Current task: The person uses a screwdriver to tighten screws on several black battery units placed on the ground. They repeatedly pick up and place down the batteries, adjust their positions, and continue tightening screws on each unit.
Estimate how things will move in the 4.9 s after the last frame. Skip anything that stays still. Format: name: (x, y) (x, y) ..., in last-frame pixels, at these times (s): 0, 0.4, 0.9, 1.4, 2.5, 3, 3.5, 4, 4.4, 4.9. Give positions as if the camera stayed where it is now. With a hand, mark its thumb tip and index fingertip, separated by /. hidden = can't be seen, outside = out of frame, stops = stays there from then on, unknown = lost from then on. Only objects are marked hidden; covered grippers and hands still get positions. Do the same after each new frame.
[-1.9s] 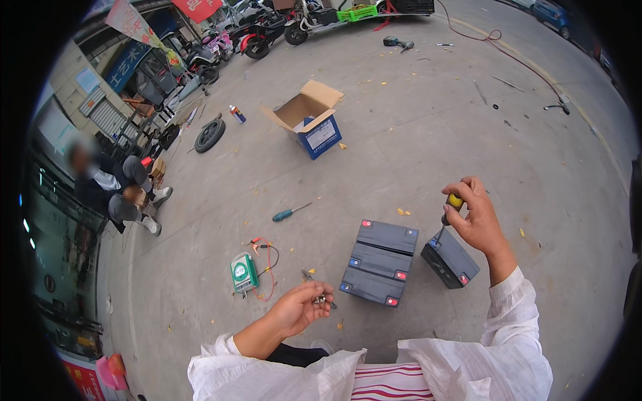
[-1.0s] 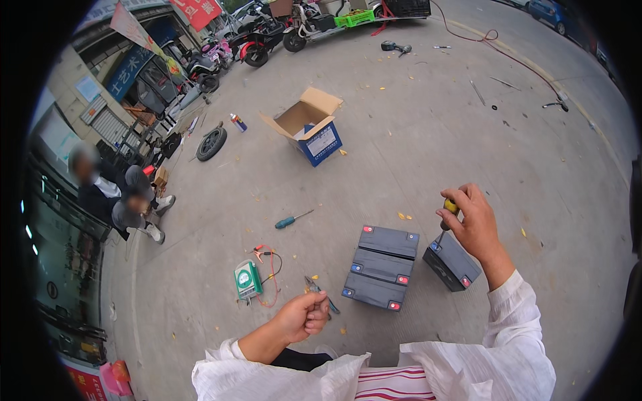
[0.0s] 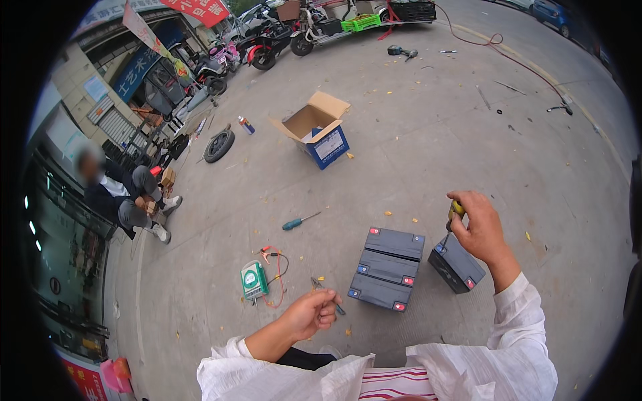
yellow and grey screwdriver: (451, 222) (452, 221) (452, 220) (453, 221) (451, 221) (452, 221) (450, 219) (457, 213) (441, 219) (422, 234)
left hand: (332, 291)/(338, 302) (333, 291)/(338, 302) (334, 291)/(339, 303) (335, 292)/(340, 302) (335, 292)/(340, 302) (336, 293)/(341, 302) (336, 292)/(341, 303) (374, 287)/(375, 289) (429, 255)/(425, 245) (427, 252)/(424, 245)
right hand: (457, 214)/(455, 198) (454, 215)/(453, 197) (456, 216)/(454, 197) (454, 218)/(455, 198) (456, 216)/(452, 194) (457, 214)/(455, 191) (454, 214)/(451, 194) (459, 210)/(450, 189) (437, 226)/(435, 210) (427, 244)/(433, 237)

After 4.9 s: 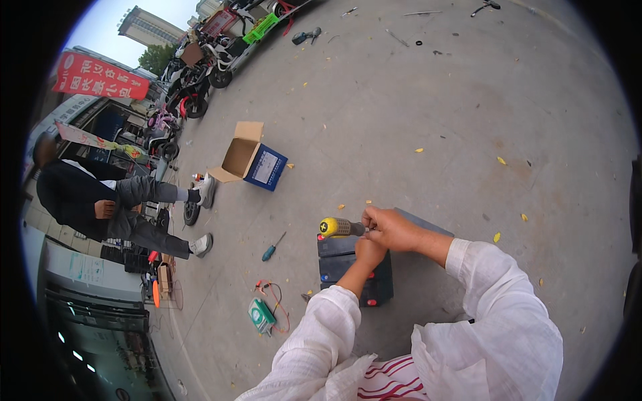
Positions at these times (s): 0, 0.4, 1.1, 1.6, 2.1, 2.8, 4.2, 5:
yellow and grey screwdriver: (353, 229) (354, 226) (362, 219) (355, 223) (354, 225) (378, 210) (446, 237) (436, 262)
left hand: (386, 232)/(382, 226) (387, 232)/(382, 234) (391, 234)/(384, 238) (388, 233)/(383, 234) (387, 231)/(384, 233) (392, 259)/(385, 256) (387, 271)/(393, 270) (439, 265)/(433, 251)
right hand: (363, 236)/(368, 225) (369, 231)/(369, 226) (373, 226)/(376, 223) (373, 230)/(372, 225) (372, 230)/(372, 225) (375, 227)/(377, 225) (443, 245)/(437, 247) (412, 274)/(414, 263)

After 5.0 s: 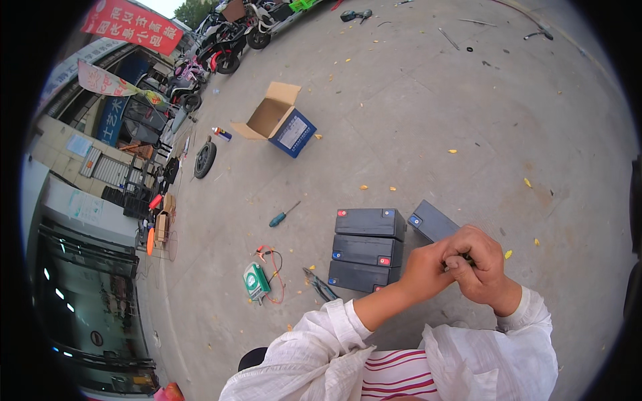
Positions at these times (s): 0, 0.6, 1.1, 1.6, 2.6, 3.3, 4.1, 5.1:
yellow and grey screwdriver: (463, 260) (468, 253) (464, 250) (463, 249) (450, 240) (458, 235) stops
left hand: (461, 265)/(459, 250) (461, 268)/(456, 256) (456, 263)/(457, 249) (451, 261)/(453, 246) (449, 256)/(451, 237) (454, 254)/(456, 230) (449, 253)/(450, 235) (456, 247)/(449, 210)
right hand: (445, 266)/(448, 255) (452, 266)/(453, 257) (457, 259)/(452, 251) (449, 259)/(454, 247) (454, 257)/(454, 228) (458, 253)/(460, 222) (455, 254)/(458, 226) (450, 251)/(451, 238)

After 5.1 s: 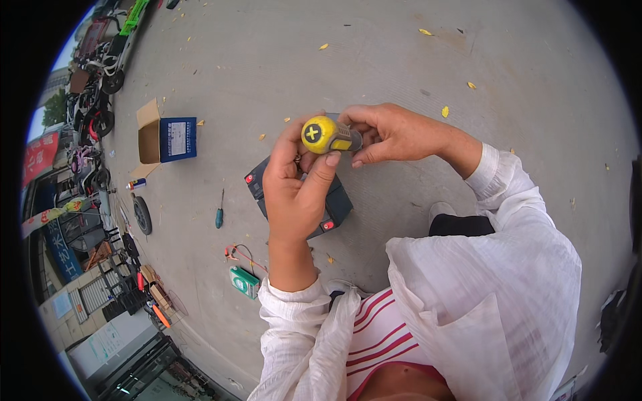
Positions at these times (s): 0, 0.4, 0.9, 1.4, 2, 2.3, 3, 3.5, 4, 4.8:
yellow and grey screwdriver: (341, 137) (337, 144) (337, 150) (339, 155) (338, 160) (334, 167) (347, 160) (383, 133) (366, 147) (361, 150)
handful of small metal screws: (299, 160) (298, 164) (295, 174) (297, 185) (296, 182) (291, 190) (306, 176) hidden hidden hidden
left hand: (344, 156)/(312, 117) (347, 160)/(303, 125) (340, 169)/(295, 127) (348, 176)/(297, 134) (339, 186)/(288, 131) (341, 188)/(288, 137) (338, 178)/(312, 144) (374, 148)/(362, 140) (373, 145)/(368, 139) (381, 142)/(377, 137)
right hand: (354, 156)/(348, 140) (361, 151)/(359, 144) (361, 157)/(363, 148) (361, 158)/(362, 149) (362, 161)/(364, 153) (360, 160)/(361, 157) (367, 163)/(362, 148) (365, 164)/(360, 138) (353, 149)/(359, 126) (361, 154)/(354, 126)

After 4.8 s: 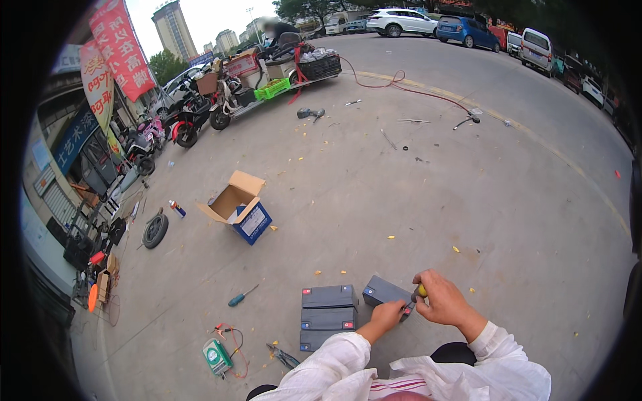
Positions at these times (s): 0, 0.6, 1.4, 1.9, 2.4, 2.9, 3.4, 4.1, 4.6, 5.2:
yellow and grey screwdriver: (418, 294) (419, 294) (409, 233) (303, 247) (317, 278) (321, 275) (320, 274) (320, 277) stops
left hand: (405, 309)/(403, 306) (405, 310)/(405, 306) (343, 279)/(342, 279) (272, 264)/(276, 264) (270, 269)/(277, 272) (277, 276)/(277, 270) (280, 269)/(279, 262) (270, 268)/(279, 263) (270, 265)/(277, 260) (274, 270)/(278, 268)
right hand: (417, 296)/(420, 282) (418, 295)/(421, 280) (449, 228)/(449, 224) (348, 270)/(334, 245) (347, 292)/(338, 279) (351, 291)/(341, 278) stops

